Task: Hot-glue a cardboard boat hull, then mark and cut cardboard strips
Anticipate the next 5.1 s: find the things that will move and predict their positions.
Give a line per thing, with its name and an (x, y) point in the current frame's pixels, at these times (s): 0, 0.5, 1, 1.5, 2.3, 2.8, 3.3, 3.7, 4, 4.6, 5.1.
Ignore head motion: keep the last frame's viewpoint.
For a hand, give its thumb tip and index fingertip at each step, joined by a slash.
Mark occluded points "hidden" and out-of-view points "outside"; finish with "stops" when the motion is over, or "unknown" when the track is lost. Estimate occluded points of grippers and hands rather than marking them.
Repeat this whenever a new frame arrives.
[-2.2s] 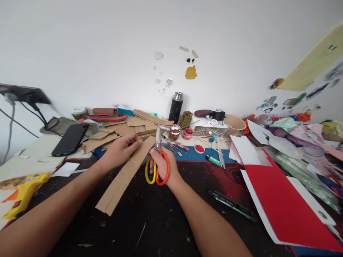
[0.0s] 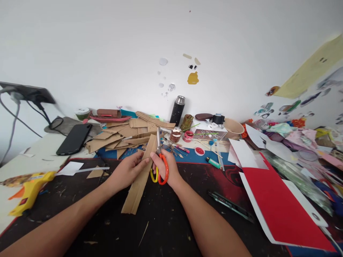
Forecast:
brown cardboard strip: hidden (112, 144) (89, 136) (106, 140) (111, 143) (118, 144) (137, 160) (132, 158) (121, 142) (125, 144) (128, 143)
red and yellow scissors: (159, 159) (158, 160) (136, 187) (129, 194) stops
clear plastic ruler: hidden (147, 159) (147, 159) (147, 159) hidden hidden (147, 181) (142, 166) (132, 144) (135, 146) (138, 142)
red pencil: hidden hidden (164, 160) (162, 165) (159, 172) (160, 165) hidden hidden hidden hidden (159, 171)
right hand: (146, 152)/(155, 160) (147, 151)/(148, 159) (121, 196)/(137, 183) (148, 164)/(149, 161) (150, 158)/(150, 156) (145, 152)/(150, 153) (142, 145)/(152, 151) (136, 145)/(146, 153) (131, 155)/(139, 162) (138, 157)/(142, 161) (146, 152)/(148, 155)

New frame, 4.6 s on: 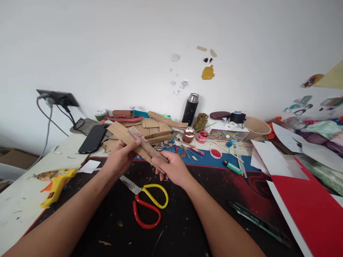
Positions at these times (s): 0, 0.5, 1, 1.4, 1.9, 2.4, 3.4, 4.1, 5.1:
brown cardboard strip: (137, 144) (140, 143) (139, 142) (134, 143) (129, 139) (129, 138) (131, 137) (143, 135) (141, 137)
clear plastic ruler: (147, 146) (150, 142) (149, 141) (144, 144) (143, 143) (139, 139) (140, 140) (146, 140) (145, 141)
red pencil: hidden (172, 175) (173, 173) (171, 174) (172, 174) (173, 174) (172, 170) (177, 165) (177, 166)
left hand: (143, 140)/(141, 137) (135, 135)/(133, 133) (136, 139)/(135, 135) (139, 142)/(139, 133) (129, 129)/(126, 132) (128, 128)/(129, 130) (133, 133)/(132, 128) (134, 134)/(131, 125) (132, 132)/(131, 131)
right hand: (150, 158)/(154, 162) (158, 153)/(160, 156) (161, 150)/(163, 154) (156, 153)/(160, 159) (155, 154)/(157, 148) (163, 146)/(159, 152) (166, 142)/(167, 155) (172, 139)/(178, 152) (168, 141)/(175, 153)

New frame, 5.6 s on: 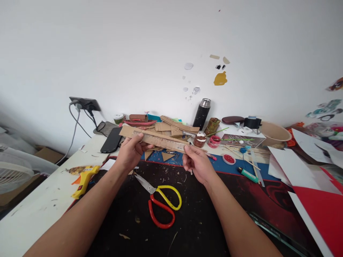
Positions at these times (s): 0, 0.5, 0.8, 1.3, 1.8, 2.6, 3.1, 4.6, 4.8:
brown cardboard strip: (155, 139) (159, 143) (161, 143) (164, 142) (168, 142) (166, 142) (167, 142) (165, 141) (163, 140)
left hand: (146, 133)/(144, 132) (155, 139)/(149, 135) (151, 136)/(148, 134) (151, 138)/(147, 135) (154, 141)/(150, 133) (154, 139)/(152, 135) (154, 139)/(153, 135) (150, 138)/(147, 132) (148, 137)/(147, 132)
right hand: (184, 144)/(186, 157) (180, 147)/(187, 157) (182, 145)/(189, 153) (187, 143)/(194, 153) (190, 142)/(193, 150) (188, 143)/(193, 150) (188, 142)/(194, 150) (184, 145)/(190, 152) (183, 145)/(189, 153)

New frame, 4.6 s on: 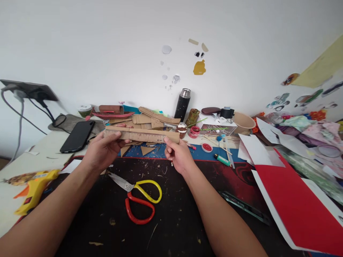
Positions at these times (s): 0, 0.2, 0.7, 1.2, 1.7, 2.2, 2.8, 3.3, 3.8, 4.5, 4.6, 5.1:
brown cardboard strip: (142, 134) (140, 134) (138, 133) (135, 137) (128, 139) (123, 139) (124, 139) (124, 138) (121, 139) (118, 138) (118, 138) (109, 134)
clear plastic ruler: (136, 136) (134, 135) (132, 135) (127, 139) (118, 144) (114, 142) (114, 143) (115, 141) (112, 142) (109, 141) (109, 141) (100, 137)
red pencil: (172, 163) hidden hidden hidden hidden hidden hidden hidden hidden hidden hidden (162, 142)
left hand: (124, 132)/(120, 126) (121, 131)/(119, 125) (119, 130)/(118, 124) (136, 139)/(132, 136) (142, 142)/(139, 137) (141, 141)/(137, 130) (142, 142)/(138, 129) (141, 141)/(138, 129) (141, 142)/(134, 127) (140, 140)/(134, 130) (138, 139)/(132, 132) (128, 134)/(119, 136)
right hand: (163, 137)/(170, 144) (162, 138)/(169, 145) (162, 138)/(169, 147) (159, 141)/(166, 147) (152, 144)/(159, 150) (151, 144)/(155, 150) (150, 144)/(155, 151) (149, 146)/(155, 151) (151, 144)/(156, 150) (154, 142)/(158, 152) (155, 141)/(160, 152) (164, 138)/(161, 144)

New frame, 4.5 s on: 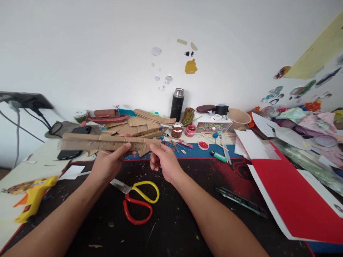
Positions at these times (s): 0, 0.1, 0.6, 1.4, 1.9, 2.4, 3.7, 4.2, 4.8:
brown cardboard strip: (112, 142) (112, 142) (103, 138) (95, 136) (96, 137) (95, 136) (99, 134) (92, 138) (94, 138)
red and yellow scissors: (132, 194) (132, 194) (132, 194) (130, 197) (130, 196) (140, 196) (139, 157) (147, 158) (144, 162)
clear plastic ruler: (103, 146) (102, 145) (94, 142) (86, 140) (87, 141) (86, 140) (88, 140) (83, 141) (86, 141)
red pencil: hidden hidden (158, 143) (166, 152) stops
left hand: (133, 142)/(128, 132) (132, 141)/(126, 135) (122, 137)/(114, 140) (112, 134)/(109, 137) (115, 136)/(111, 136) (110, 132)/(107, 135) (110, 133)/(104, 131) (111, 132)/(105, 133) (115, 134)/(110, 135)
right hand: (148, 143)/(153, 153) (149, 142)/(155, 153) (158, 139)/(156, 145) (141, 182)/(138, 187) (138, 203)/(137, 193) (138, 199)/(141, 191) (135, 148)/(132, 154) (136, 153)/(136, 156) (133, 156)/(134, 163)

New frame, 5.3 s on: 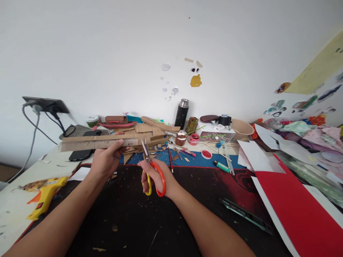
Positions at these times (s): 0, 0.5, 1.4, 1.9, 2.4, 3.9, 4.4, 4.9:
right hand: (141, 160)/(142, 168) (142, 160)/(142, 168) (144, 157)/(142, 163) (141, 159)/(140, 166) (145, 157)/(142, 163) (136, 165)/(138, 170) stops

